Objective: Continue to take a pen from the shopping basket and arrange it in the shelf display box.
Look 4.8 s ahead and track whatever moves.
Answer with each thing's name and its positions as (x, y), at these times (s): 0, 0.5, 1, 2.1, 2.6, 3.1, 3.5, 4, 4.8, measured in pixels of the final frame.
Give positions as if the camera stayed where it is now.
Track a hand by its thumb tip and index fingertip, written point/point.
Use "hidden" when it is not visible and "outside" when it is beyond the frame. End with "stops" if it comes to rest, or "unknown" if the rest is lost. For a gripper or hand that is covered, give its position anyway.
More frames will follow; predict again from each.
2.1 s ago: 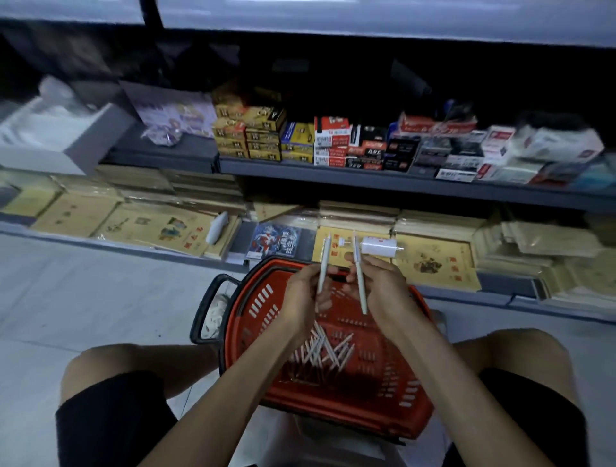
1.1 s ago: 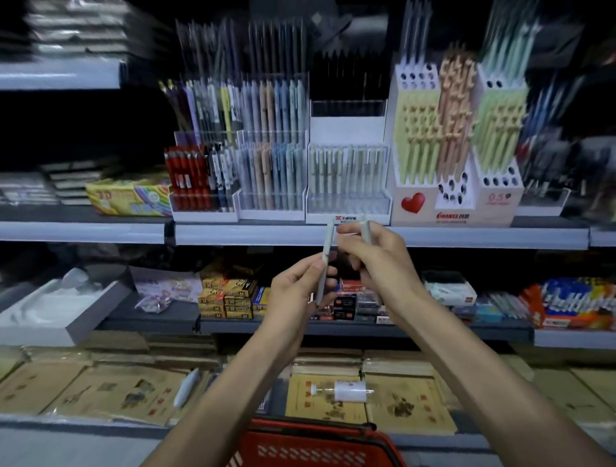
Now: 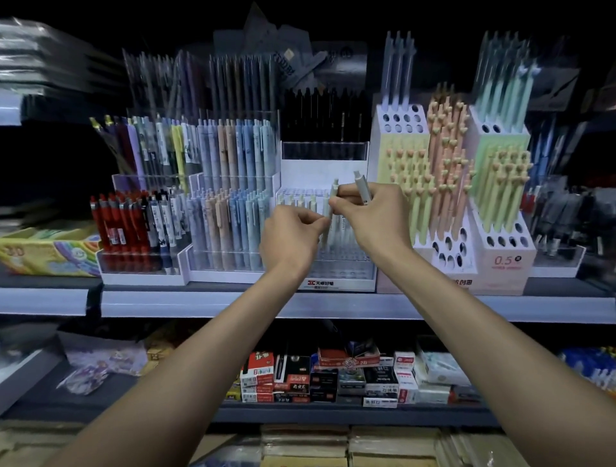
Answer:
white retractable pen: (332, 214) (325, 225) (325, 221) hidden hidden hidden hidden hidden hidden
white retractable pen: (363, 190) (349, 199) (347, 201) (362, 264) (351, 253) (340, 210) (343, 208) (334, 224) (333, 222)
left hand: (324, 217)/(325, 230) (319, 227)/(322, 238) (322, 232)/(321, 249) (333, 269)/(338, 284) (353, 258)/(348, 280) (343, 226)/(340, 241) (340, 221)/(337, 230) (328, 238)/(328, 244) (327, 239)/(327, 250)
right hand: (334, 199)/(336, 195) (326, 211)/(330, 209) (326, 212)/(331, 213) (351, 240)/(347, 233) (346, 227)/(357, 215) (339, 198)/(345, 189) (340, 200)/(345, 192) (333, 216)/(338, 209) (334, 221)/(336, 226)

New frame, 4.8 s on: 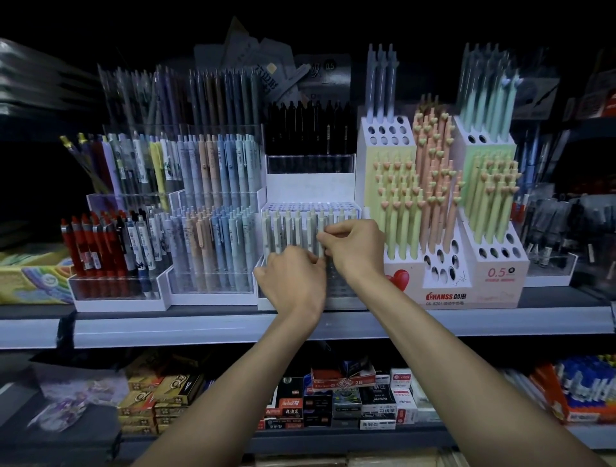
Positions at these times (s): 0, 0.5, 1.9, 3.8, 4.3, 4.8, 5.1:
left hand: (316, 255)/(316, 267) (299, 260)/(303, 262) outside/(196, 463) unknown
right hand: (321, 236)/(324, 242) (332, 258)/(341, 250) outside/(337, 439) unknown

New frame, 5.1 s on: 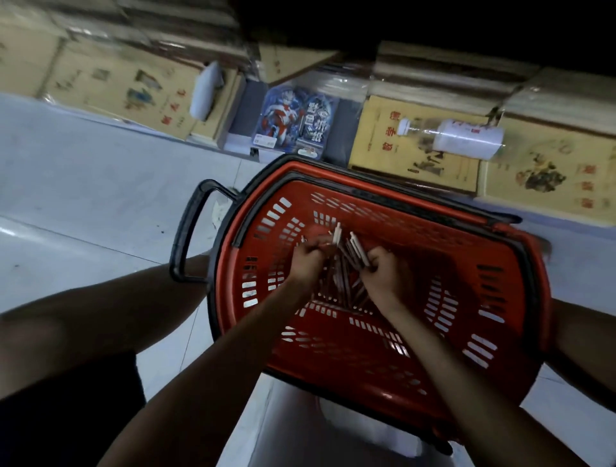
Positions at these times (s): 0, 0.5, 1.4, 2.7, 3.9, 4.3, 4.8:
white retractable pen: (318, 244) (342, 228) hidden hidden hidden hidden hidden
white retractable pen: (361, 252) (401, 226) hidden hidden hidden hidden hidden
left hand: (333, 251)/(340, 246) (343, 241)/(353, 224) unknown
right hand: (365, 267)/(364, 266) (399, 248)/(387, 246) unknown

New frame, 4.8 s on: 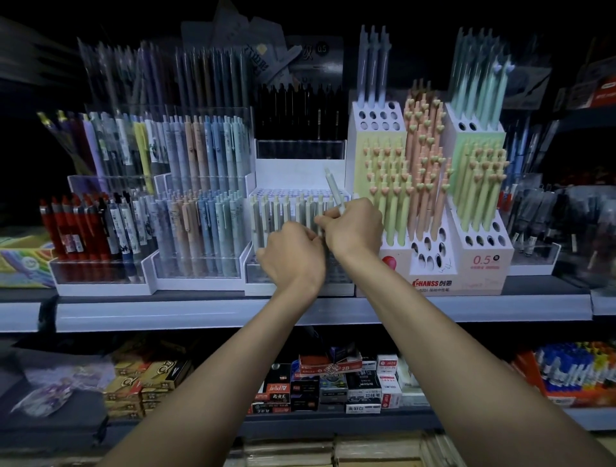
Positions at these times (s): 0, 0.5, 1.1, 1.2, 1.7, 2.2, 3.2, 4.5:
white retractable pen: (335, 192) (335, 192) (338, 197) (342, 199) (352, 238) (361, 276) (335, 211) (332, 229)
left hand: (307, 240)/(316, 248) (308, 239)/(313, 248) (306, 240)/(308, 254) (304, 241)/(307, 256) (323, 276)/(331, 283) (363, 276)/(358, 274) (330, 221)/(330, 235) (310, 248)/(323, 255)
right hand: (320, 216)/(325, 220) (320, 216)/(326, 219) (319, 223)/(329, 230) (319, 229)/(329, 234) (348, 242)/(352, 256) (361, 232)/(354, 235) (336, 201)/(336, 207) (345, 227)/(345, 230)

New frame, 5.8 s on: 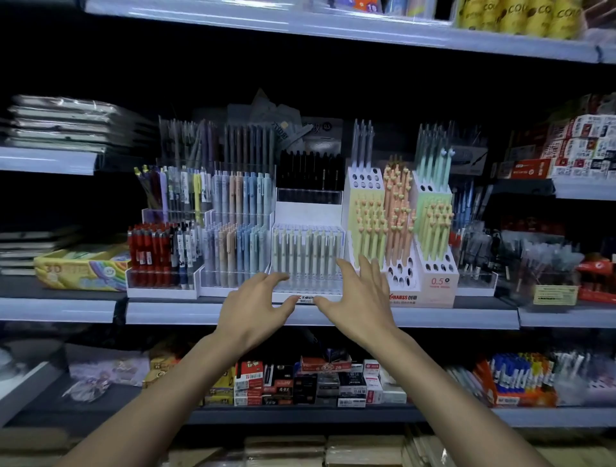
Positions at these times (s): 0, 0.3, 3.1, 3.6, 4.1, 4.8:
left hand: (297, 293)/(289, 272) (277, 337)/(260, 292) unknown
right hand: (315, 293)/(340, 255) (294, 337)/(340, 282) unknown

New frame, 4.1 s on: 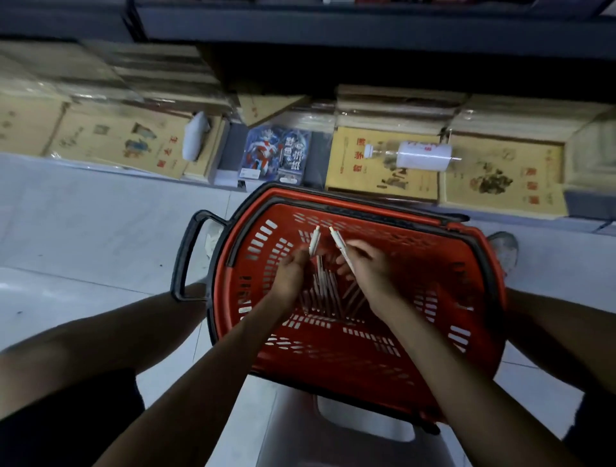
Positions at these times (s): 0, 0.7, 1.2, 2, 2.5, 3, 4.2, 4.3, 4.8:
white retractable pen: (314, 245) (331, 174) hidden hidden hidden hidden hidden hidden hidden
white retractable pen: (344, 251) (439, 177) hidden hidden hidden hidden hidden hidden hidden
left hand: (307, 251)/(318, 263) (319, 173)/(360, 194) unknown
right hand: (347, 249)/(340, 248) (431, 182)/(424, 176) unknown

